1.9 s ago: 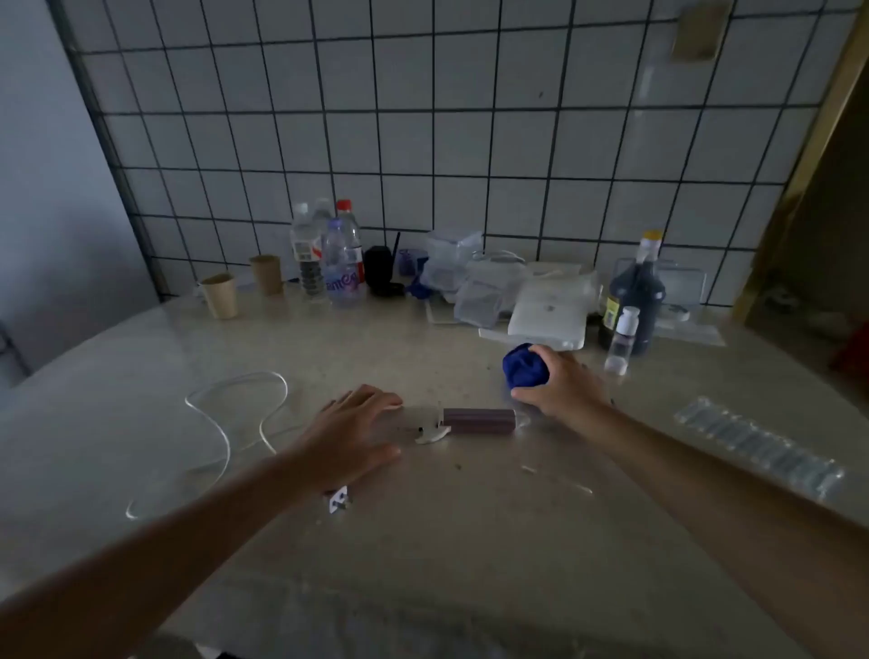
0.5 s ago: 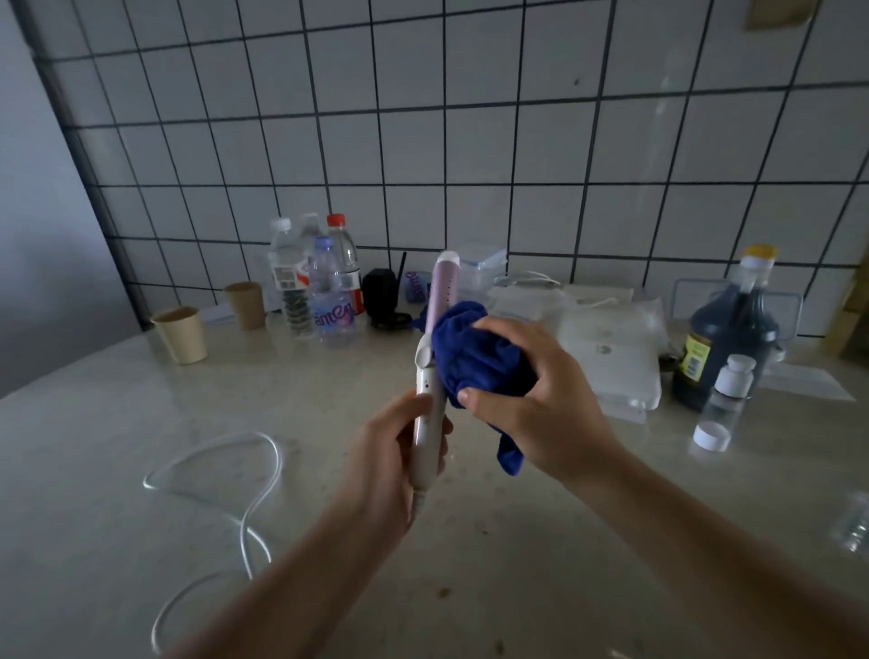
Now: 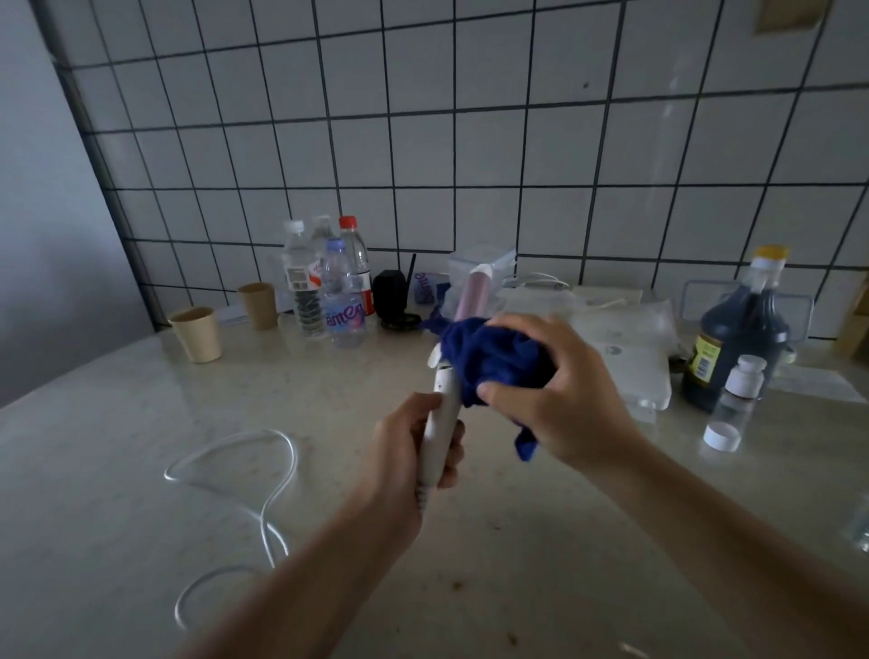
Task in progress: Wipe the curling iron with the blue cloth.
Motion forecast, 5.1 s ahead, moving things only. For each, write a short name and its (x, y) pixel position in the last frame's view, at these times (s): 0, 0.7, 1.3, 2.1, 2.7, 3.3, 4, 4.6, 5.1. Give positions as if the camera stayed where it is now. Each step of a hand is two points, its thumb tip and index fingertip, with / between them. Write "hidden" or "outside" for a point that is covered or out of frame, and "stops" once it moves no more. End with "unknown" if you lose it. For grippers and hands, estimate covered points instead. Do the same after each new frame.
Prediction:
white and pink curling iron: (448, 376) (449, 371) (440, 374) (406, 352) (419, 340) (416, 339) (424, 351) (427, 349) (418, 357)
blue cloth: (496, 364) (495, 364) (487, 371) (433, 426) (447, 409) (449, 396) (482, 370) (454, 404) (447, 416)
left hand: (444, 403)/(464, 419) (440, 397)/(460, 417) (419, 377)/(451, 381) (384, 358)/(422, 367) (399, 350)/(437, 378) (395, 356)/(435, 380) (399, 358)/(437, 391) (401, 363)/(437, 393) (403, 353)/(437, 374)
right hand: (477, 387)/(488, 319) (476, 384)/(487, 316) (464, 396)/(472, 330) (423, 472)/(410, 397) (438, 442)/(428, 368) (435, 428)/(436, 355) (463, 390)/(470, 327) (439, 430)/(438, 365) (435, 447)/(425, 375)

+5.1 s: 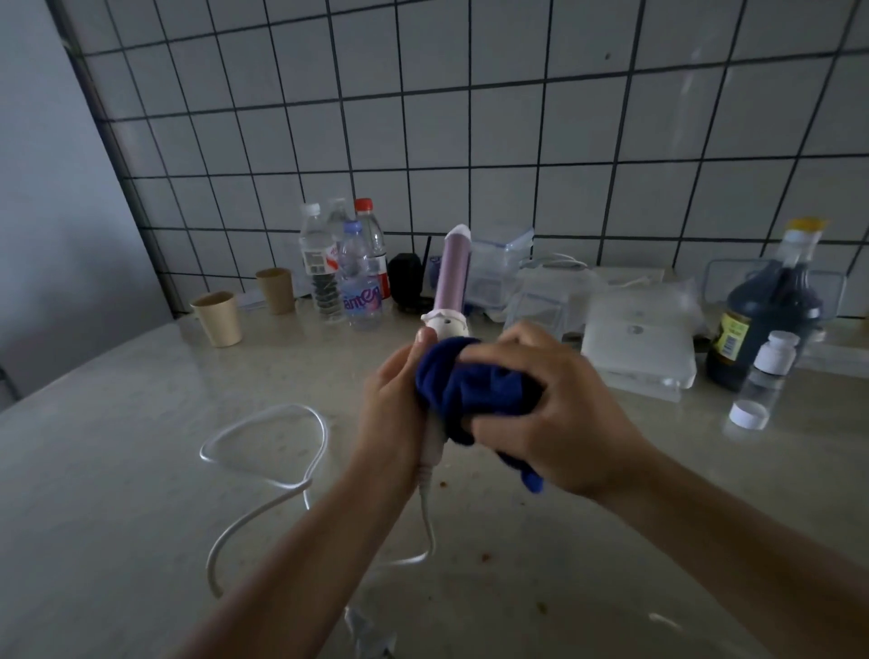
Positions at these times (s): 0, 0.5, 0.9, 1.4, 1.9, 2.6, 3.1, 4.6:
white and pink curling iron: (443, 334) (434, 342) (427, 337) (445, 342) (464, 377) (488, 377) (481, 371) (478, 380)
blue cloth: (475, 391) (462, 416) (463, 406) (481, 403) (526, 367) (558, 340) (553, 342) (542, 346)
left hand: (428, 331)/(462, 351) (415, 332)/(469, 359) (400, 329)/(456, 350) (424, 334)/(492, 364) (448, 352)/(493, 414) (491, 353)/(497, 390) (501, 381)/(505, 389) (452, 354)/(489, 374)
right hand: (464, 421)/(453, 351) (453, 456)/(434, 388) (455, 446)/(434, 374) (480, 444)/(453, 382) (511, 390)/(500, 330) (522, 346)/(533, 307) (520, 341)/(531, 284) (511, 357)/(526, 302)

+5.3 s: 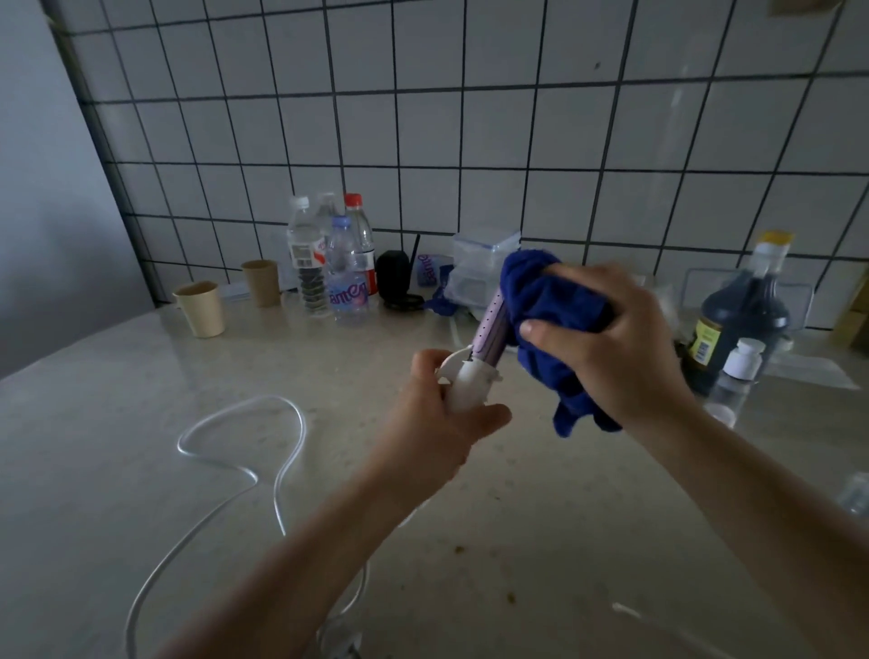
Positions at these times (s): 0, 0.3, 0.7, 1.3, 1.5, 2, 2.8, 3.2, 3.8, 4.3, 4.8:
white and pink curling iron: (472, 382) (454, 371) (448, 373) (455, 378) (479, 383) (475, 385) (449, 379) (457, 371) (444, 383) (446, 371) (466, 379)
blue cloth: (555, 323) (526, 336) (505, 357) (525, 343) (562, 323) (558, 323) (504, 369) (520, 358) (491, 381) (503, 372) (576, 338)
left hand: (506, 407)/(470, 369) (475, 390)/(455, 353) (465, 393)/(437, 352) (478, 396)/(481, 373) (503, 396)/(502, 385) (503, 403)/(496, 374) (476, 386)/(477, 383) (466, 377)/(482, 395) (435, 365)/(459, 394) (465, 364)/(468, 396) (470, 373)/(482, 408)
right hand: (523, 326)/(541, 277) (499, 343)/(511, 291) (482, 371)/(489, 315) (497, 352)/(509, 303) (531, 324)/(543, 277) (528, 326)/(544, 279) (484, 382)/(488, 324) (494, 370)/(503, 314) (471, 395)/(476, 335) (474, 388)/(475, 334) (551, 311)/(555, 281)

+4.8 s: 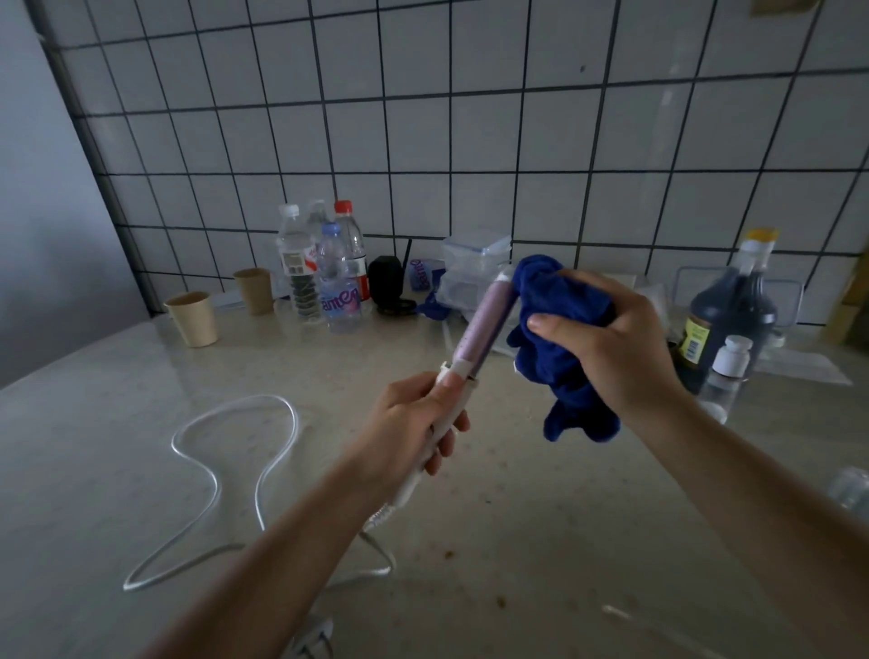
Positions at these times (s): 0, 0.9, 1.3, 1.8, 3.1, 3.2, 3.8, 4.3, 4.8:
white and pink curling iron: (454, 383) (454, 391) (459, 388) (441, 374) (438, 374) (440, 376) (434, 374) (455, 379) (414, 368)
blue cloth: (561, 340) (531, 376) (539, 350) (518, 378) (515, 391) (517, 388) (512, 388) (590, 326) (544, 361)
left hand: (457, 377)/(471, 411) (442, 376)/(472, 403) (445, 370)/(477, 400) (430, 365)/(446, 392) (439, 367)/(449, 394) (434, 370)/(448, 396) (432, 369)/(447, 390) (446, 366)/(465, 395) (396, 340)/(449, 383)
right hand: (536, 314)/(539, 283) (491, 381)/(487, 327) (510, 350)/(515, 307) (488, 378)/(486, 327) (489, 383)/(484, 347) (486, 382)/(482, 345) (483, 380)/(482, 347) (574, 277)/(581, 271) (524, 321)/(519, 300)

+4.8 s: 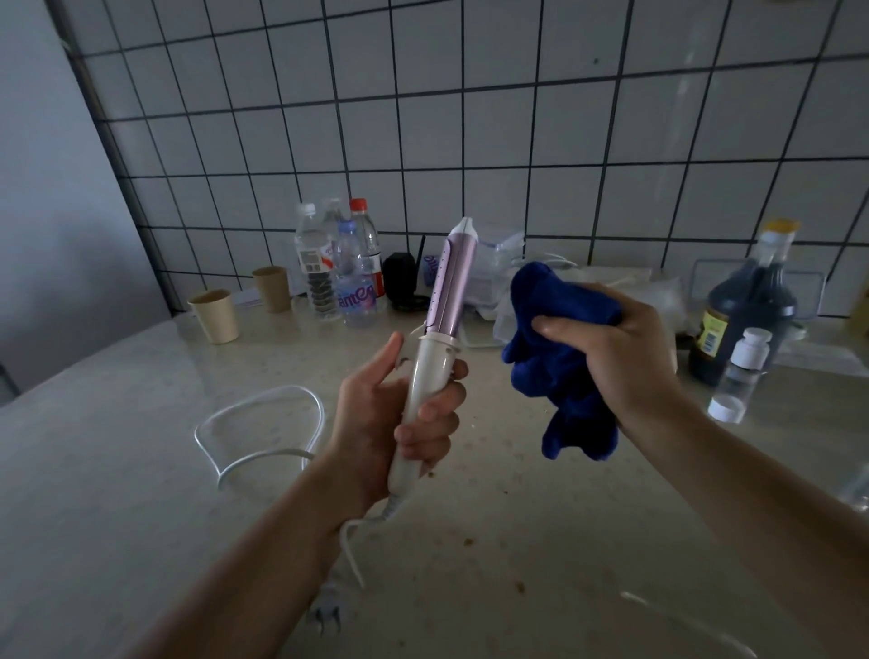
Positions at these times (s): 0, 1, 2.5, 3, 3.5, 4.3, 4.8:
white and pink curling iron: (433, 361) (478, 378) (474, 388) (479, 387) (475, 381) (474, 381) (470, 394)
blue cloth: (561, 353) (583, 324) (565, 406) (593, 378) (575, 390) (574, 388) (556, 419)
left hand: (415, 334)/(467, 376) (457, 361)/(506, 389) (460, 378)/(471, 411) (474, 375)/(474, 409) (471, 366)/(466, 406) (469, 367)/(470, 407) (459, 381)/(464, 416)
right hand: (540, 315)/(536, 294) (564, 290)/(571, 247) (525, 391)/(516, 377) (550, 358)/(540, 344) (527, 360)/(519, 344) (527, 354)/(523, 341) (514, 400)/(515, 384)

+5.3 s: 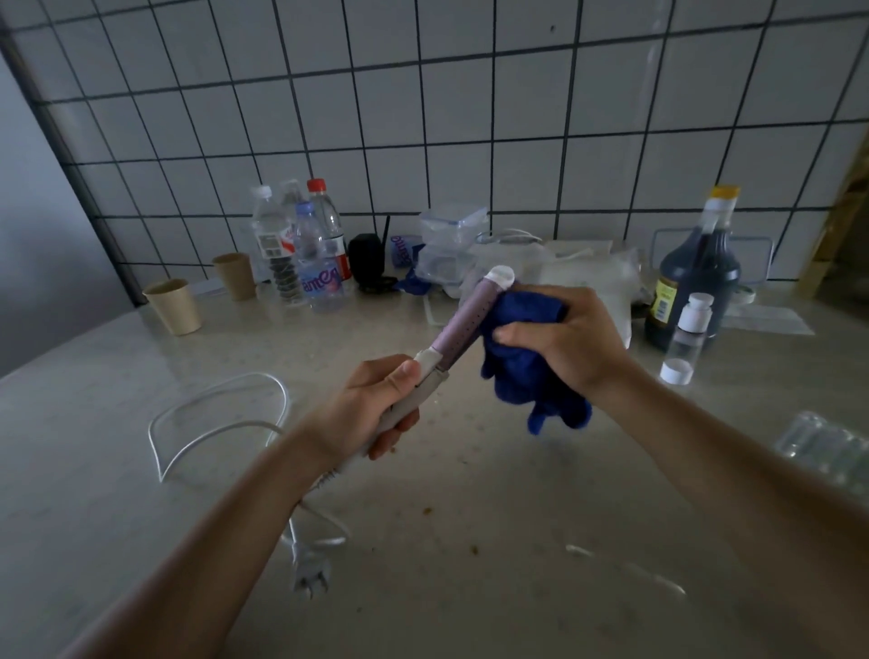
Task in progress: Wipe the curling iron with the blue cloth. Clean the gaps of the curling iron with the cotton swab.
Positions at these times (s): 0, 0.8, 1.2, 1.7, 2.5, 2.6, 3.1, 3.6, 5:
white and pink curling iron: (424, 372) (403, 424) stops
blue cloth: (528, 356) (570, 409) stops
cotton swab: (627, 568) (627, 568) (627, 568) (607, 517) (557, 481) (560, 483) (559, 486) (565, 490) (497, 404)
left hand: (416, 360)/(421, 393) (413, 375)/(400, 358) (601, 544)/(590, 506) (571, 507)/(564, 504) (551, 475)/(553, 475) (552, 474)/(552, 480) (553, 479)/(551, 483) (555, 489)/(557, 496) (444, 374)/(416, 374)
right hand: (501, 330)/(492, 314) (534, 367)/(539, 343) (650, 568)/(650, 555) (645, 542)/(644, 533) (554, 477)/(550, 491) (554, 478)/(560, 508) (560, 487)/(585, 526) (554, 488)/(584, 524) (513, 411)/(504, 421)

